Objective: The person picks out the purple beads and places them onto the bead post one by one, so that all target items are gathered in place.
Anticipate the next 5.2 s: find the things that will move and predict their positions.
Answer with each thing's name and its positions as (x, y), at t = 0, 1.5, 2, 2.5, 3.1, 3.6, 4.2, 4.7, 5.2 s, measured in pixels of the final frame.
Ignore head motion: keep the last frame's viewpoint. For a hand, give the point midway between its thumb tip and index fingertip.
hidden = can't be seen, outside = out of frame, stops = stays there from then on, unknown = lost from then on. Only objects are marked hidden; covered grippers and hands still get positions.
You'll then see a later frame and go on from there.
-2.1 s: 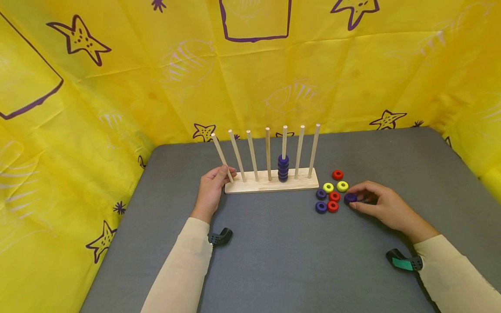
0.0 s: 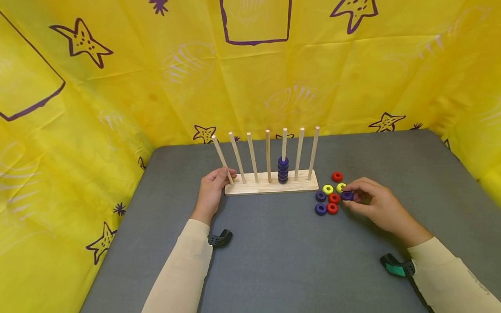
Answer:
purple bead: (347, 196) (323, 174) (314, 159) (303, 144) (290, 134) (286, 131) (285, 127) (285, 128) (284, 155)
right hand: (342, 200) (320, 180) (311, 162) (299, 147) (285, 136) (282, 133) stops

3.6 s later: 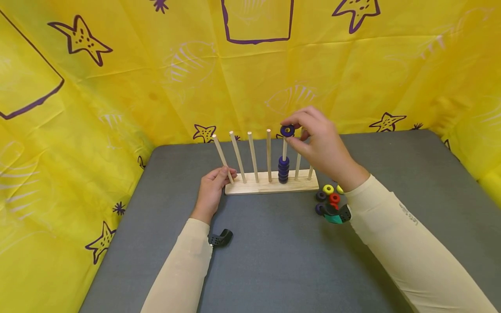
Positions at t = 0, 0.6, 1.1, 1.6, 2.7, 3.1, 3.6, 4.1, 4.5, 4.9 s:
purple bead: (287, 130) (286, 127) (286, 128) (284, 155) stops
right hand: (283, 132) (282, 128) (281, 129) (281, 130) (310, 117) (328, 121) (332, 144) (332, 163) (325, 178) (319, 187)

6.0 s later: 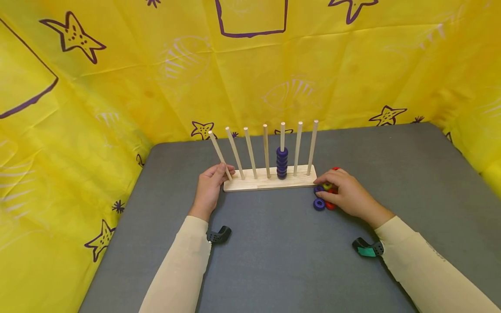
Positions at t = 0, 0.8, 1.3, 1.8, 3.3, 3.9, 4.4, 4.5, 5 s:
purple bead: (319, 190) (319, 181) (322, 178) (322, 177) (319, 173) (316, 159) (303, 144) (301, 141) (292, 129)
right hand: (315, 191) (316, 183) (318, 181) (318, 179) (316, 177) (312, 163) (298, 146) (297, 143) (287, 130)

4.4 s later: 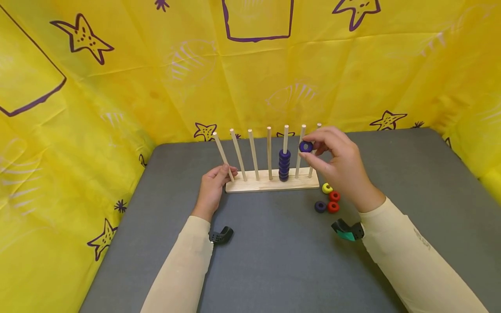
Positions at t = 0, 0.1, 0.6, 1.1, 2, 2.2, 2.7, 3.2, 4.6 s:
purple bead: (306, 147) (305, 143) (296, 132) (288, 126) (286, 125) (287, 125) (286, 128) (285, 148) (285, 148)
right hand: (301, 148) (300, 145) (291, 133) (283, 127) (281, 125) (281, 125) (280, 128) (281, 128) (337, 117)

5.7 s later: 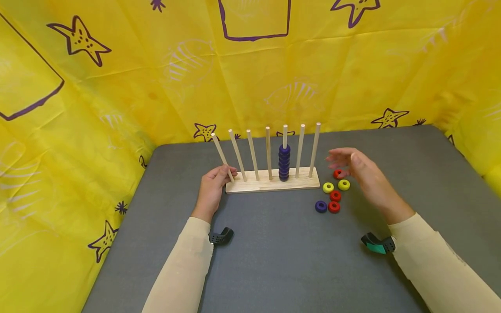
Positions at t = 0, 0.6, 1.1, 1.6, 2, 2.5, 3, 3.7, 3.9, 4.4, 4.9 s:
purple bead: (321, 206) (321, 206) (321, 206) (321, 206) (321, 202) (322, 196) (323, 193) (323, 189) (323, 189) (323, 187) (323, 183)
right hand: (338, 153) (326, 182) (315, 205) (315, 209) (315, 205) (317, 199) (318, 197) (318, 194) (317, 193) (318, 192) (318, 188)

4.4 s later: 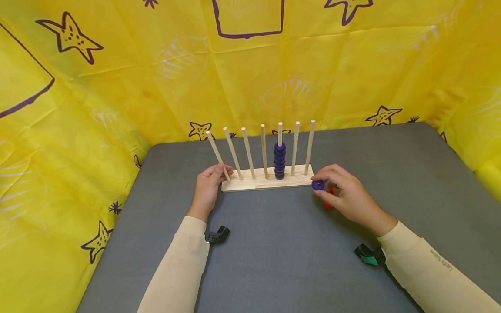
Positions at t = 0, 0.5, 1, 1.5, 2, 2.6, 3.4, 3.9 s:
purple bead: (318, 184) (318, 180) (309, 171) (301, 152) (289, 132) (280, 125) (280, 122) (281, 127)
right hand: (314, 189) (313, 185) (305, 174) (296, 155) (285, 134) (275, 126) stops

